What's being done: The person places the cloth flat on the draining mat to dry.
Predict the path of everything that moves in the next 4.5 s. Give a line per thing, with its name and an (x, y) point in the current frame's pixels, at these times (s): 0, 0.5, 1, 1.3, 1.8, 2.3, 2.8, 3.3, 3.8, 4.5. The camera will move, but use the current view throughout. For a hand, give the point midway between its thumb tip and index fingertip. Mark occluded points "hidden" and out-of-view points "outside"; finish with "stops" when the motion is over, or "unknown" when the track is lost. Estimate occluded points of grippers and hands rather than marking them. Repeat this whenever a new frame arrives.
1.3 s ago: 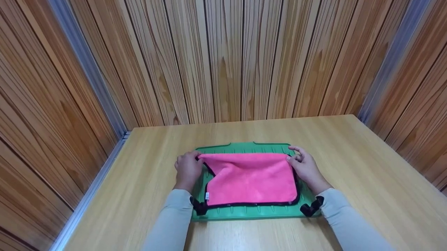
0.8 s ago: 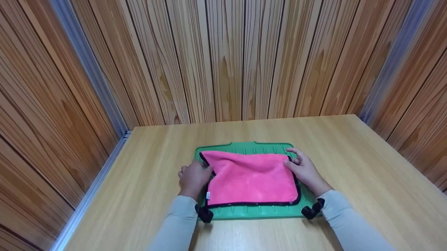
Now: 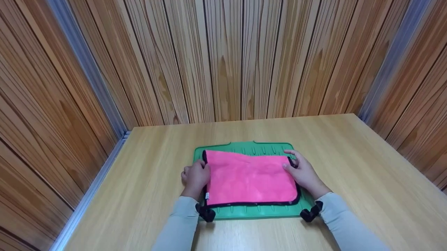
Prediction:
left hand: (211, 168) (212, 175) (212, 186) (210, 189) (209, 192) (210, 182) (210, 166) (209, 167) (211, 162) (210, 161)
right hand: (287, 158) (289, 163) (291, 177) (292, 181) (291, 187) (292, 173) (287, 160) (289, 158) (284, 157) (285, 154)

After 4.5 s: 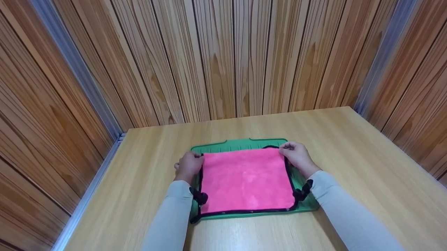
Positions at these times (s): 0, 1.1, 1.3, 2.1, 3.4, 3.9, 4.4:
left hand: (206, 160) (208, 159) (211, 156) (208, 152) (211, 155) (210, 166) (211, 182)
right hand: (281, 150) (277, 147) (275, 144) (277, 142) (274, 147) (275, 156) (284, 180)

